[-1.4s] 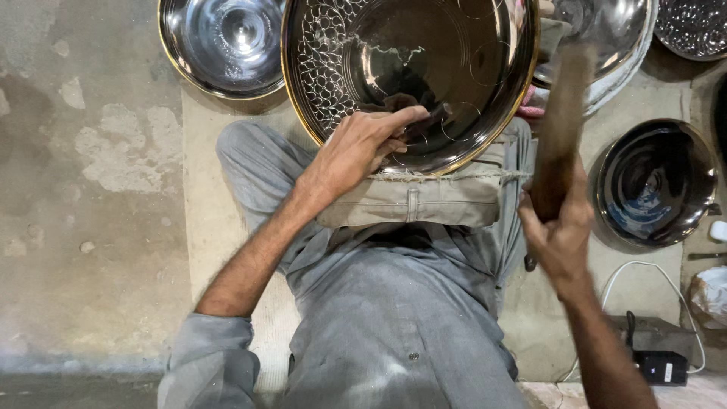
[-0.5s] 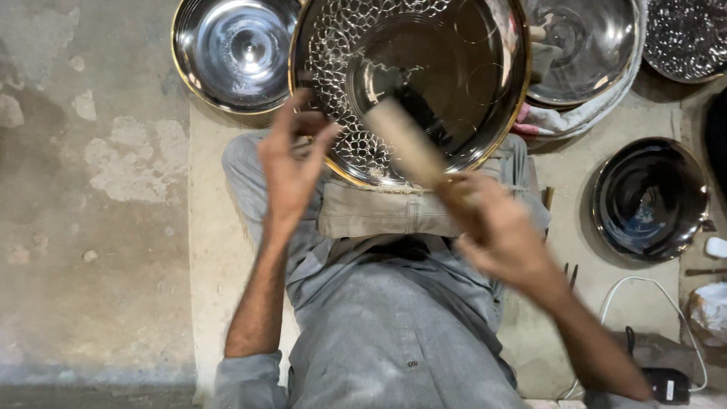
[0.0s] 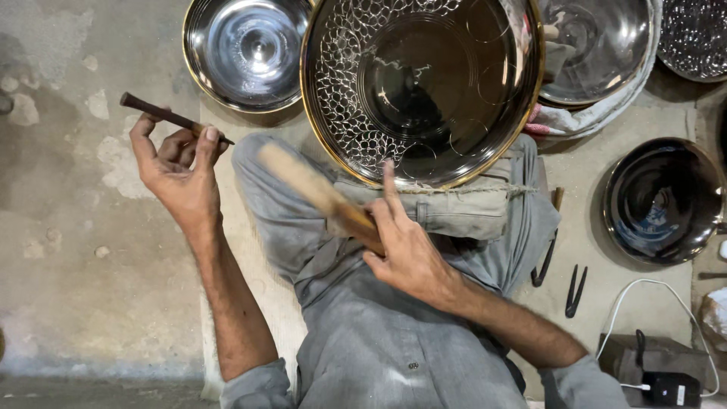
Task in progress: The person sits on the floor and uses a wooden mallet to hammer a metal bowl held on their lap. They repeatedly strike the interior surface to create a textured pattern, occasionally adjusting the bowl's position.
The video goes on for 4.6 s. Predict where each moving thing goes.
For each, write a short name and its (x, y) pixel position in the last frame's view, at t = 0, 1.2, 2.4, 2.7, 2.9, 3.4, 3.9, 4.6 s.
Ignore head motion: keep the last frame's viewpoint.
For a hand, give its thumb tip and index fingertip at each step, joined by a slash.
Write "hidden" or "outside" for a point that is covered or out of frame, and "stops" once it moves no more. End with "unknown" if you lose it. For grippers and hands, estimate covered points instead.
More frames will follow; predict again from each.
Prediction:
wooden mallet stick: (338, 208) (523, 238) (534, 99) (522, 113) (538, 96) (535, 97) (533, 111) (521, 157)
dark metal chisel: (176, 118) (392, 127) (413, 122) (413, 122) (414, 124) (413, 123) (417, 126) (428, 135)
left hand: (210, 130)/(158, 113) (400, 154)/(384, 104) (406, 149)/(411, 106) (408, 151)/(410, 107) (407, 153)/(409, 108) (405, 152)/(408, 105) (408, 154)/(417, 109) (417, 163)/(431, 119)
right hand: (368, 253)/(371, 208) (498, 274)/(516, 227) (549, 151)/(554, 89) (546, 157)/(547, 92) (541, 152)/(547, 87) (543, 150)/(543, 94) (543, 164)/(550, 107) (536, 201)/(548, 140)

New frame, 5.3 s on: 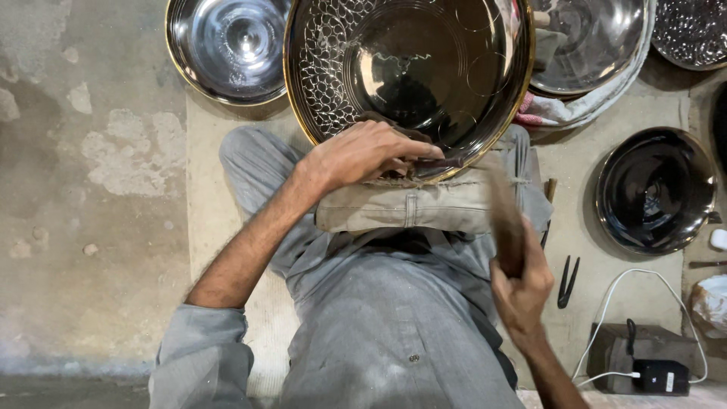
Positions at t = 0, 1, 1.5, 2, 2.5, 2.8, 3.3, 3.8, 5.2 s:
wooden mallet stick: (508, 233) (510, 69) (520, 101) (534, 81) (522, 72) (509, 70) (519, 78) (504, 56) (519, 86)
dark metal chisel: (429, 161) (378, 117) (392, 119) (400, 117) (395, 117) (392, 116) (383, 119) (379, 121) (394, 124)
left hand: (405, 168)/(442, 149) (386, 143)/(373, 102) (397, 149)/(388, 103) (399, 147)/(395, 101) (396, 147)/(392, 104) (398, 148)/(387, 104) (391, 148)/(376, 106) (387, 148)/(373, 108) (394, 146)/(387, 104)
right hand: (494, 259)/(520, 225) (524, 124)/(525, 46) (541, 137)/(526, 74) (549, 136)/(546, 63) (542, 123)/(536, 64) (524, 117)/(520, 45) (515, 108)/(493, 42) (515, 103)/(494, 27) (537, 106)/(512, 56)

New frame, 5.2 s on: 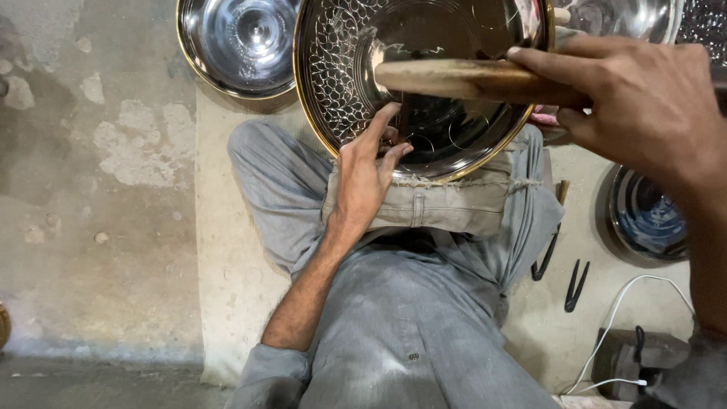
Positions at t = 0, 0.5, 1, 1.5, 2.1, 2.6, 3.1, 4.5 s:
wooden mallet stick: (534, 84) (536, 100) (533, 147) (535, 213) (562, 158) (543, 93) (550, 81) (563, 80)
dark metal chisel: (403, 120) (409, 119) (428, 137) (438, 160) (402, 119) (403, 122) (394, 122) (404, 120)
left hand: (402, 143)/(397, 100) (410, 147)/(406, 99) (421, 159)/(434, 113) (420, 171)/(457, 147) (406, 148)/(398, 105) (403, 148)/(396, 103) (404, 149)/(389, 108) (409, 148)/(399, 106)
right hand: (552, 105)/(528, 53) (549, 141)/(540, 76) (556, 194)/(557, 131) (531, 235)/(558, 193) (554, 184)/(575, 138) (556, 118)/(539, 68) (535, 110)/(517, 54) (580, 101)/(546, 49)

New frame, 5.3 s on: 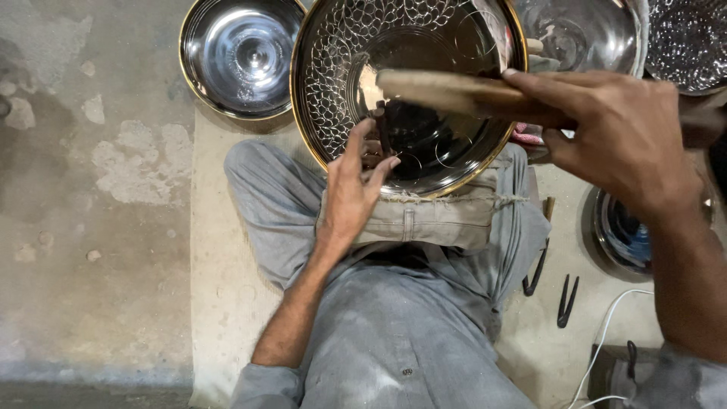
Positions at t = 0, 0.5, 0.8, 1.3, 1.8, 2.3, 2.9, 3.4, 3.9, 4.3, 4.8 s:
wooden mallet stick: (534, 105) (519, 148) (539, 165) (510, 136) (497, 111) (510, 106) (513, 139) (513, 159) (609, 215) (609, 207) (555, 152)
dark metal chisel: (384, 137) (414, 150) (415, 155) (402, 140) (384, 137) (371, 140) (398, 139) (412, 146) (386, 118) (412, 127) (430, 140)
left hand: (392, 155)/(377, 116) (400, 178)/(420, 133) (398, 180)/(422, 140) (397, 166)/(403, 120) (385, 159)/(384, 117) (384, 164)/(365, 123) (397, 170)/(395, 122) (402, 173)/(415, 128) (392, 144)/(382, 99) (412, 154)/(410, 112) (423, 160)/(448, 119)
right hand: (545, 127)/(519, 80) (527, 188)/(536, 130) (525, 210)/(543, 160) (526, 174)/(526, 116) (519, 138)/(499, 82) (514, 119)/(474, 82) (534, 169)/(520, 115) (527, 197)/(531, 139) (540, 225)/(565, 216) (518, 220)/(531, 213) (548, 185)/(574, 141)

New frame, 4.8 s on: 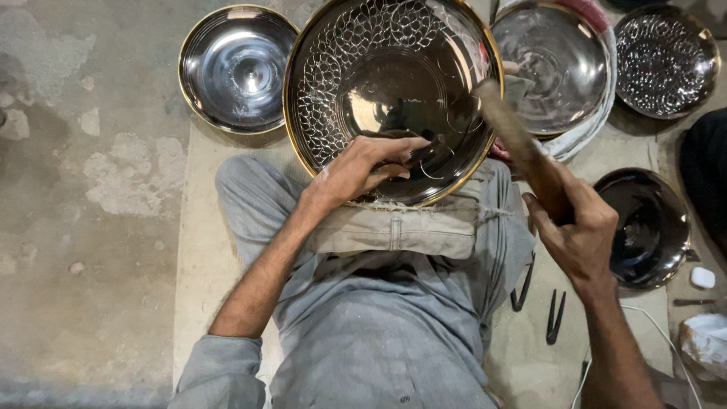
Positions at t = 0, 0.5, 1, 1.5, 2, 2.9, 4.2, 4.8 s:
wooden mallet stick: (536, 168) (529, 144) (495, 100) (493, 92) (497, 102) (503, 125) (543, 188) (522, 219)
dark metal chisel: (418, 156) (413, 149) (383, 137) (373, 137) (392, 137) (325, 108) (430, 161) (434, 172)
left hand: (411, 175)/(435, 135) (406, 169)/(420, 128) (393, 160)/(384, 126) (390, 155)/(370, 122) (397, 163)/(391, 121) (341, 119)/(304, 85) (410, 175)/(443, 149) (406, 182)/(438, 161)
right hand: (532, 200)/(553, 158) (533, 178)/(533, 124) (524, 128)/(502, 70) (506, 120)/(479, 62) (525, 145)/(506, 91) (480, 156)/(495, 142) (499, 222)/(520, 214) (494, 227)/(512, 217)

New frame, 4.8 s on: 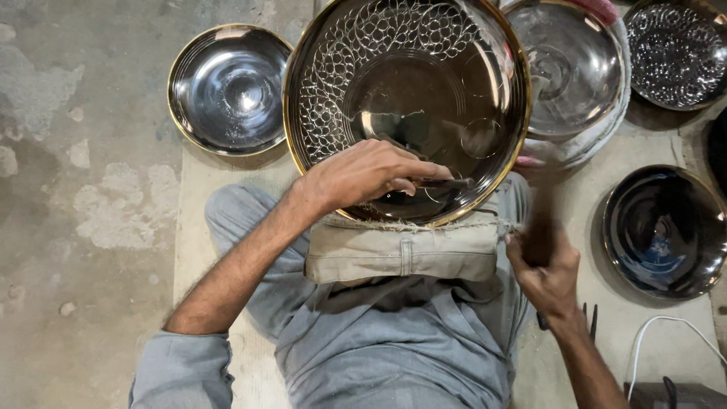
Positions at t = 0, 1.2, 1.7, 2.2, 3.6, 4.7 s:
wooden mallet stick: (542, 227) (517, 142) (504, 103) (487, 89) (447, 79) (504, 111)
dark metal chisel: (443, 183) (403, 152) (378, 147) (369, 147) (363, 150) (382, 149)
left hand: (413, 195)/(447, 171) (401, 173)/(412, 132) (383, 166)/(372, 125) (386, 171)/(365, 133) (385, 168)/(360, 148) (396, 173)/(374, 131)
right hand: (511, 238)/(531, 226) (559, 186)/(552, 128) (535, 136)/(502, 77) (505, 119)/(466, 71) (485, 105)/(440, 48) (530, 139)/(499, 76)

